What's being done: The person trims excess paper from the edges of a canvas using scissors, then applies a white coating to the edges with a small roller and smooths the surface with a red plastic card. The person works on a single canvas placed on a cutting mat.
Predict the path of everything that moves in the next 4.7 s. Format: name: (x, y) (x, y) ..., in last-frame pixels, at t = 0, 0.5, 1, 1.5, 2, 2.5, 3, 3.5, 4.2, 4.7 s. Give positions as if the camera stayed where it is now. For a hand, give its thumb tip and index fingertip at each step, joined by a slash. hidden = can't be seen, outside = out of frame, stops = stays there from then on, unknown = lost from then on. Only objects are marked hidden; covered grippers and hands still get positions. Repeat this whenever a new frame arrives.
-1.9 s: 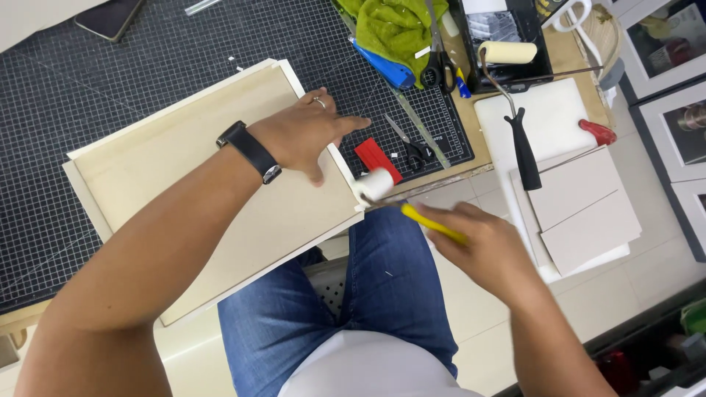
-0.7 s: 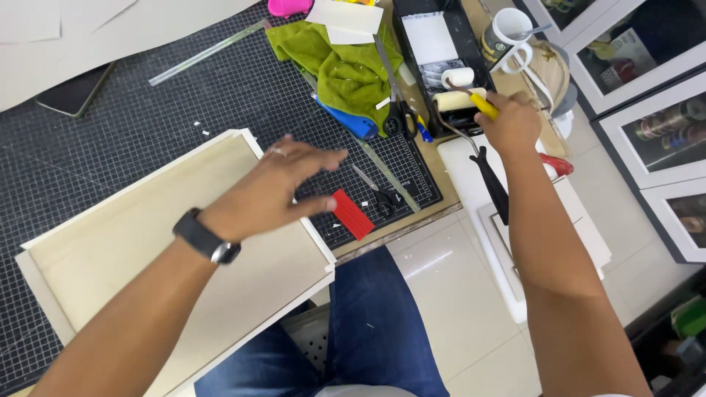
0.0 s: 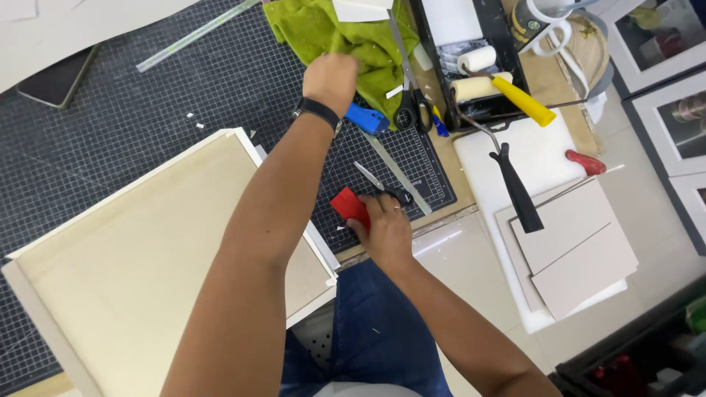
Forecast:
beige canvas board with white edges: (171, 276) (180, 269) (196, 262) (195, 261) (198, 258) (242, 272) (249, 270) (241, 288) (237, 298) (241, 308)
red plastic card: (350, 206) (333, 247) (231, 162) (307, 275) (339, 289) (343, 195) (259, 166) (240, 192) (242, 226) (246, 222)
left hand: (337, 77)/(345, 89) (250, 149)/(252, 124) (234, 189)/(226, 170) (233, 191)/(224, 171) (139, 219)/(88, 168) (159, 295)/(63, 231) (284, 198)/(258, 150) (258, 213)/(240, 198) (243, 240)/(211, 196) (238, 253)/(180, 190)
right hand: (350, 219)/(362, 198) (336, 257)/(336, 241) (265, 163)/(239, 152) (328, 267)/(310, 261) (345, 282)/(347, 283) (347, 190)/(356, 176) (297, 164)/(281, 150) (276, 189)/(259, 176) (281, 221)/(257, 211) (281, 224)/(263, 208)

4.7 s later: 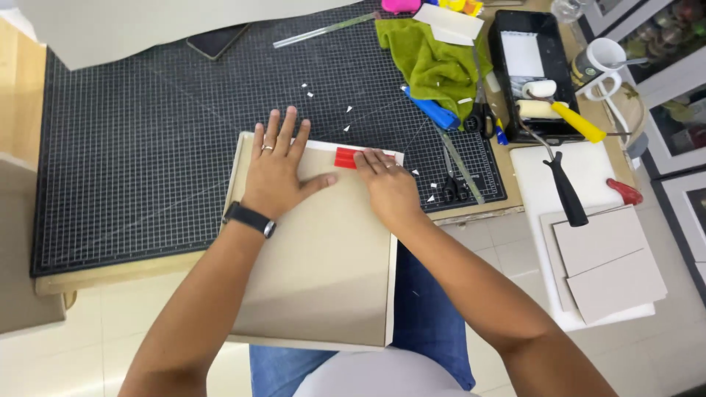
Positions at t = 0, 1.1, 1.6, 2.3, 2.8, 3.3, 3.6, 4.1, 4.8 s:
beige canvas board with white edges: (312, 243) (319, 243) (315, 242) (312, 240) (308, 237) (308, 217) (333, 209) (317, 185) (310, 190)
red plastic card: (349, 159) (301, 137) (274, 139) (263, 135) (275, 157) (379, 131) (430, 164) (435, 187) (399, 114)
left hand: (336, 182)/(307, 122) (315, 209)/(283, 166) (315, 233)/(291, 191) (314, 235)/(290, 192) (311, 282)/(297, 226) (242, 296)/(214, 241) (223, 219)/(169, 157) (208, 144)/(195, 112) (369, 158)/(364, 134)
right hand: (368, 173)/(357, 158) (333, 151)/(313, 134) (300, 150)/(283, 134) (291, 147)/(272, 131) (301, 149)/(284, 153) (389, 135)/(380, 136) (434, 171)/(424, 163) (438, 195)/(432, 173) (409, 119)/(399, 102)

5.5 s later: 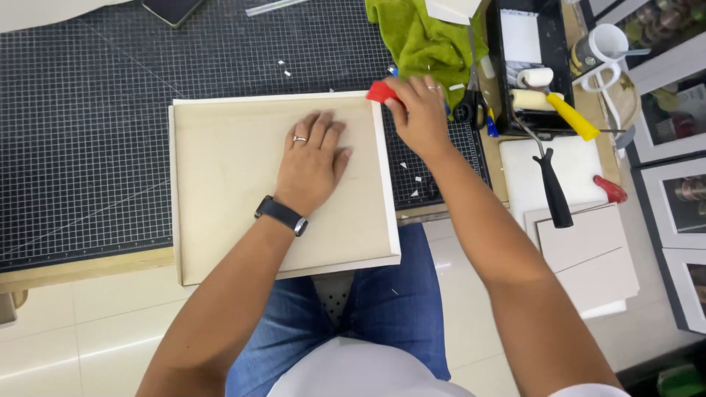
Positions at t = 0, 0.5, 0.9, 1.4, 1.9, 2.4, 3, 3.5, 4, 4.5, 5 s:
red plastic card: (381, 93) (397, 200) (389, 127) (395, 223) (396, 249) (397, 253) (401, 256) (381, 113) (392, 199) (391, 147) (390, 168)
right hand: (387, 97)/(384, 83) (407, 205)/(401, 197) (398, 131)/(393, 116) (410, 227)/(399, 217) (417, 248)/(396, 244) (416, 250)/(399, 247) (414, 252)/(402, 248) (391, 116)/(384, 108) (404, 202)/(395, 195) (399, 150)/(392, 140) (399, 172)/(393, 162)

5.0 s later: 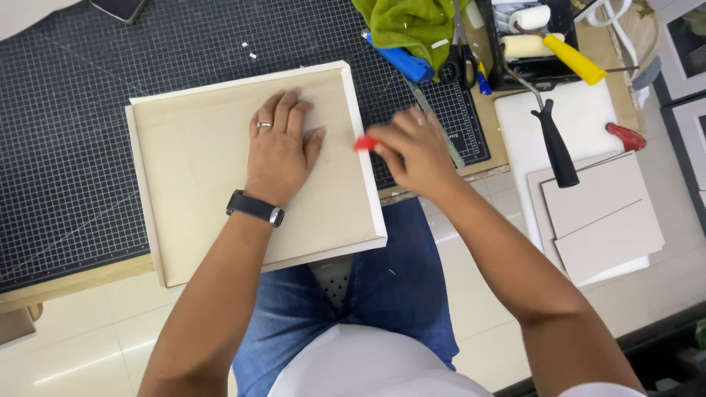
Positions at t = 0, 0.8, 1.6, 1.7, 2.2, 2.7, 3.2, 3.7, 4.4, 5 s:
red plastic card: (366, 143) (387, 233) (363, 91) (362, 66) (392, 221) (398, 228) (392, 181) (398, 223) (385, 161) (366, 64)
right hand: (376, 147)/(369, 137) (415, 222)/(390, 230) (368, 96)/(365, 84) (364, 71)/(364, 56) (398, 225)/(394, 214) (400, 234)/(396, 222) (388, 189)/(387, 182) (396, 230)/(397, 223) (380, 168)/(383, 159) (362, 66)/(364, 58)

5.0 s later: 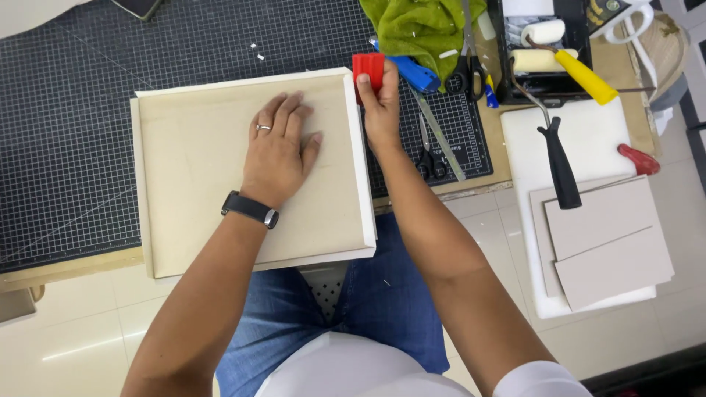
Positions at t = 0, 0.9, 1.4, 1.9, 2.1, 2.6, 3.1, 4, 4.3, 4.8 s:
beige canvas board with white edges: (254, 173) (254, 174) (252, 177) (248, 181) (240, 191) (229, 169) (268, 168) (264, 167) (259, 169) (255, 169)
red plastic card: (368, 73) (377, 118) (418, 164) (284, 102) (297, 104) (353, 243) (360, 234) (365, 74) (382, 204) (398, 161)
left hand: (318, 136)/(308, 112) (321, 139)/(310, 111) (316, 155)/(310, 126) (261, 304)/(239, 276) (232, 289)/(228, 285) (131, 148)/(130, 143) (247, 71)/(259, 64) (329, 112)/(320, 82) (325, 110)/(315, 80) (360, 156)/(355, 118)
right hand: (364, 75)/(367, 67) (372, 124)/(378, 111) (410, 173)/(421, 154) (263, 120)/(270, 112) (272, 123)/(279, 111) (336, 261)/(328, 248) (348, 255)/(346, 224) (362, 92)/(360, 73) (385, 219)/(380, 201) (401, 166)/(411, 140)

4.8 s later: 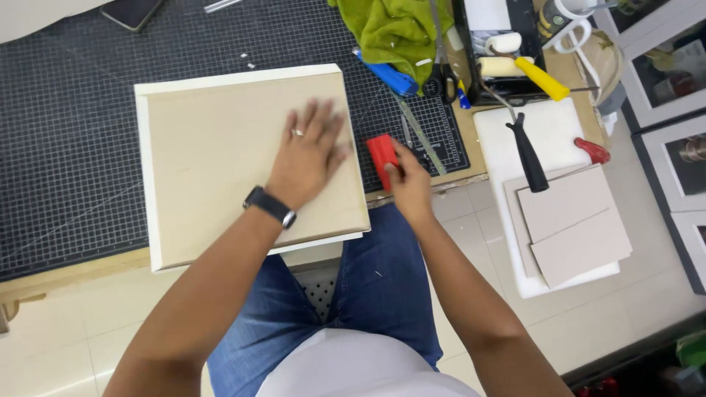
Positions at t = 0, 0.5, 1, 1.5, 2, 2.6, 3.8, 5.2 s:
beige canvas board with white edges: (250, 165) (248, 174) (254, 169) (242, 176) (229, 170) (239, 183) (237, 179) (229, 181)
small roller with yellow handle: (526, 67) (525, 67) (517, 39) (509, 33) (484, 33) (364, 140) (339, 82) (361, 157)
left hand: (350, 151)/(344, 116) (381, 173)/(370, 132) (379, 168)/(373, 120) (281, 84)/(283, 64) (304, 118)/(309, 111) (314, 43)/(309, 31) outside/(302, 55) (362, 47)/(319, 89)
right hand: (387, 161)/(395, 137) (525, 86)/(549, 61) (519, 49)/(519, 37) (515, 43)/(514, 32) (496, 64)/(499, 33) (384, 167)/(377, 138) (354, 100)/(347, 78) (382, 188)/(373, 154)

